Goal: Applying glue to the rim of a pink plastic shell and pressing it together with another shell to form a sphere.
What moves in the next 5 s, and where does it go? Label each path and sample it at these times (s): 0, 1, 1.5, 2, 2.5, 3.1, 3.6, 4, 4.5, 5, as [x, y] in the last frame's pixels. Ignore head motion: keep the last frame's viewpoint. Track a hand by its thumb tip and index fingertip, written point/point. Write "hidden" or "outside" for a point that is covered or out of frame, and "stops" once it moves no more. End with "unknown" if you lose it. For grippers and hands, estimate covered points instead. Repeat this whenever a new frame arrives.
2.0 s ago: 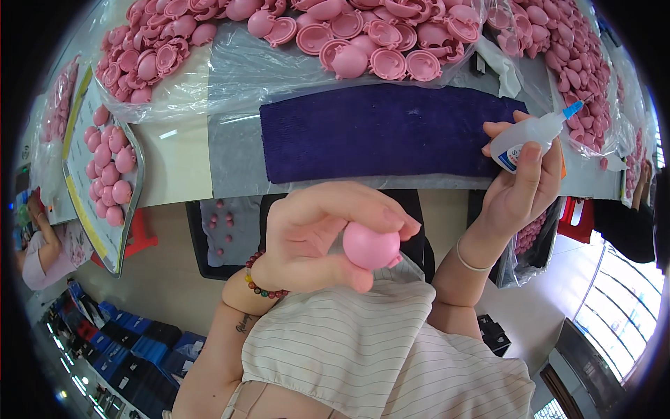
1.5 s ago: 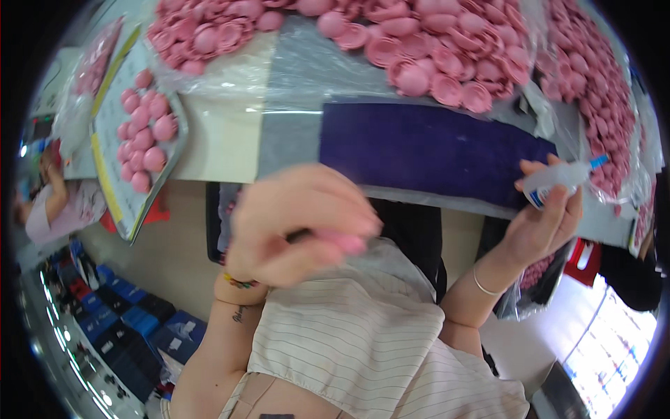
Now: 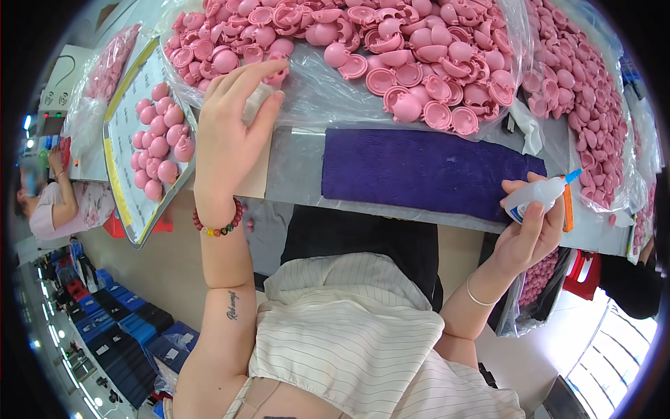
glue bottle with blue nozzle: [536, 197] [473, 251] [531, 264] [479, 307] [496, 307] [524, 301] [590, 214] stops
pink plastic half shell: hidden [416, 236] [419, 232] [418, 240] [419, 246] [406, 243] [347, 242] [354, 244] [361, 247] [368, 253]
left hand: [276, 92]/[282, 71] [415, 279]/[418, 217] [400, 254]/[417, 197] [401, 264]/[415, 213] [410, 277]/[414, 219] [397, 262]/[394, 220] [344, 234]/[369, 188] [335, 223]/[362, 177] [357, 260]/[370, 214] [348, 254]/[372, 219]
right hand: [541, 202]/[536, 176] [484, 275]/[451, 224] [547, 287]/[555, 220] [445, 362]/[477, 273] [489, 377]/[501, 266] [516, 357]/[544, 281] [588, 217]/[608, 234] [550, 155]/[551, 146] [568, 148]/[573, 138] [524, 163]/[527, 167]

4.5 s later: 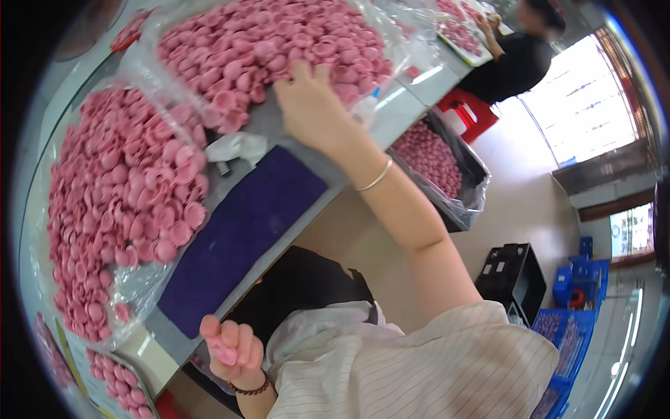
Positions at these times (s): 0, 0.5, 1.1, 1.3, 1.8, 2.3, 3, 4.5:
glue bottle with blue nozzle: [363, 111] [363, 111] [363, 111] [363, 111] [363, 111] [363, 111] [374, 119] [275, 244]
pink plastic half shell: [223, 350] [225, 351] [209, 324] [214, 317] [235, 311] [223, 306] [195, 334] hidden
pink plastic half shell: hidden hidden [255, 214] [248, 217] [244, 303] [231, 314] [200, 338] hidden
left hand: [230, 358]/[206, 330] [215, 363]/[209, 333] [216, 345]/[193, 305] [226, 336]/[194, 303] [248, 328]/[217, 301] [251, 333]/[213, 287] [180, 366]/[208, 312] [134, 314]/[127, 310]
right hand: [295, 100]/[291, 88] [239, 190]/[252, 180] [276, 218]/[252, 197] [262, 228]/[241, 204] [261, 324]/[230, 287] [266, 302]/[253, 301] [355, 107]/[367, 93] [262, 269]/[260, 213]

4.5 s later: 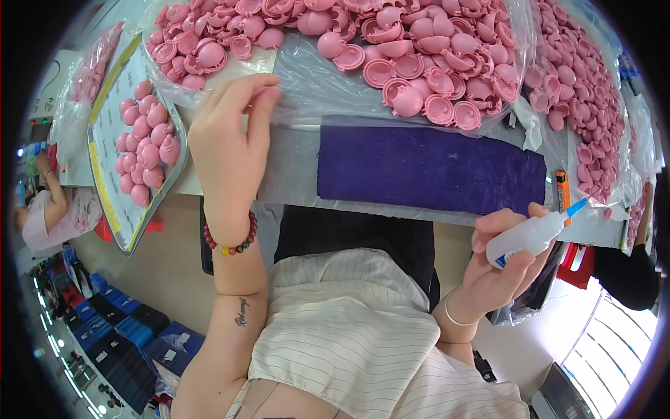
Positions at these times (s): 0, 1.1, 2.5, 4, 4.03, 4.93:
glue bottle with blue nozzle: [527, 238] [512, 317] [537, 296] [590, 209] stops
pink plastic half shell: [254, 100] [426, 237] [429, 246] [430, 244] stops
pink plastic half shell: hidden hidden hidden [548, 163] [548, 163] [448, 246]
left hand: [274, 100]/[268, 87] [411, 266]/[429, 210] [413, 258]/[430, 217] [401, 281]/[423, 212] [400, 281]/[422, 213] [423, 264]/[441, 217]
right hand: [541, 262]/[534, 202] [485, 389]/[521, 284] [529, 357]/[565, 279] [550, 149]/[558, 137] [546, 148]/[556, 137] [438, 261]/[463, 241]

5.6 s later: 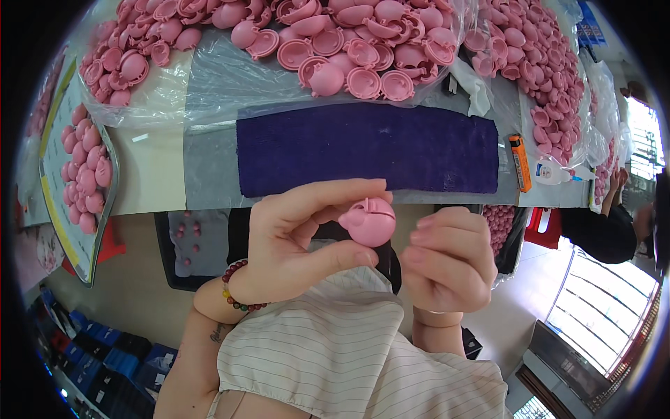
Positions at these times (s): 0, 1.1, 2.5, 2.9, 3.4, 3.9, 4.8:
glue bottle with blue nozzle: [551, 172] [564, 193] [453, 238] [446, 247] [487, 266] [456, 305] [466, 289]
pink plastic half shell: [370, 212] [318, 226] hidden hidden hidden hidden hidden
pink plastic half shell: [370, 227] [320, 237] hidden hidden hidden hidden hidden
pink plastic half shell: [245, 35] [245, 35] [395, 225] [367, 231] [367, 238] [363, 231] [361, 234]
left hand: [377, 268]/[372, 181] [263, 268]/[355, 202] [365, 243]/[374, 246] [364, 277]/[368, 202] [349, 280]/[363, 213] [347, 268]/[358, 199] [353, 273]/[358, 211]
right hand: [395, 249]/[412, 253] [573, 187]/[571, 175] [490, 277]/[439, 195] [483, 274]/[436, 198] [475, 324]/[504, 229] [462, 373]/[441, 255] [446, 353]/[450, 251]

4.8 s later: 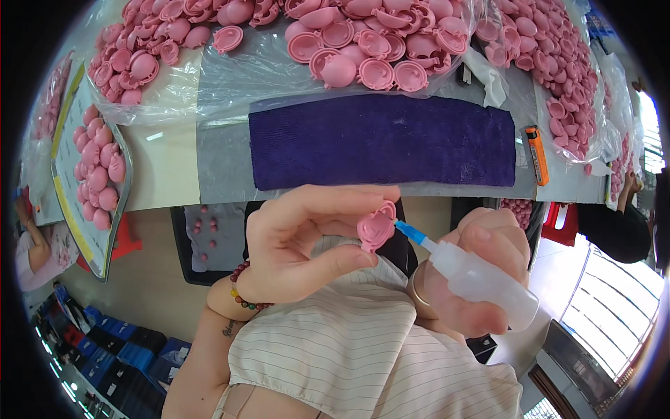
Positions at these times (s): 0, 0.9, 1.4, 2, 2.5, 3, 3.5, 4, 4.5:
glue bottle with blue nozzle: [482, 283] [576, 165] [569, 165] [569, 165] [569, 165] [569, 165] [569, 165] [569, 165] [582, 182]
pink plastic half shell: [377, 226] [354, 231] [374, 235] [367, 222] [377, 216] [388, 217] [388, 191] [384, 209] [337, 208]
pink plastic half shell: hidden hidden hidden [473, 141] [391, 217] [404, 218] [391, 210] [391, 221] [347, 219]
left hand: [369, 265]/[373, 203] [321, 254]/[370, 194] [354, 272]/[353, 203] [352, 266]/[353, 187] [373, 247]/[377, 185] [384, 243]/[393, 186] [400, 242]/[394, 167] [388, 241]/[391, 183] [315, 249]/[367, 171]
right hand: [460, 349]/[466, 243] [571, 171]/[589, 181] [548, 130]/[550, 119] [482, 158]/[489, 124] [393, 224]/[401, 194] [395, 227]/[412, 199] [412, 224]/[425, 220] [579, 199]/[590, 204] [571, 165]/[578, 165]

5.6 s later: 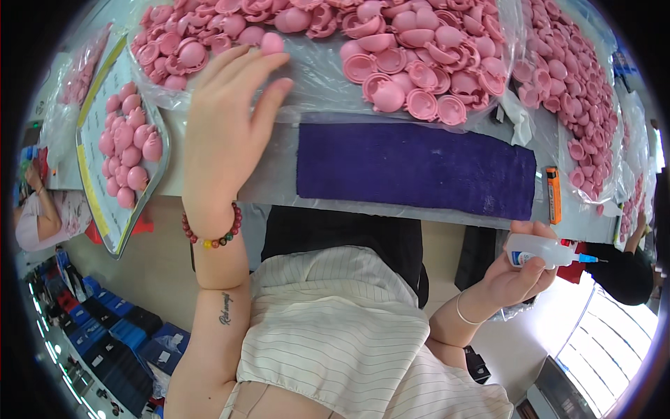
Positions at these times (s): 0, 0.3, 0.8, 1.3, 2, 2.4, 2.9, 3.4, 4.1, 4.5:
glue bottle with blue nozzle: [540, 252] [501, 226] [482, 272] [519, 251] [485, 308] [495, 306] [499, 304] [592, 215] stops
pink plastic half shell: [272, 45] [441, 211] [438, 236] [417, 229] [419, 229] [419, 236] [415, 234] [432, 258] [444, 261] [431, 222]
pink plastic half shell: hidden hidden hidden hidden hidden hidden hidden hidden [488, 179] [492, 214]
left hand: [285, 84]/[286, 60] [404, 215]/[419, 218] [411, 253]/[421, 207] [391, 259]/[405, 186] [390, 259]/[406, 195] [392, 264]/[409, 200] [394, 266]/[402, 210] [350, 248]/[396, 210] [360, 266]/[391, 211] [400, 250]/[406, 189]
right hand: [541, 264]/[542, 221] [506, 256]/[464, 212] [452, 317]/[445, 251] [531, 274]/[518, 205] [466, 385]/[485, 262] [482, 383]/[504, 260] [490, 374]/[523, 259] [590, 213]/[600, 219] [506, 184]/[509, 162] [484, 230]/[496, 185]

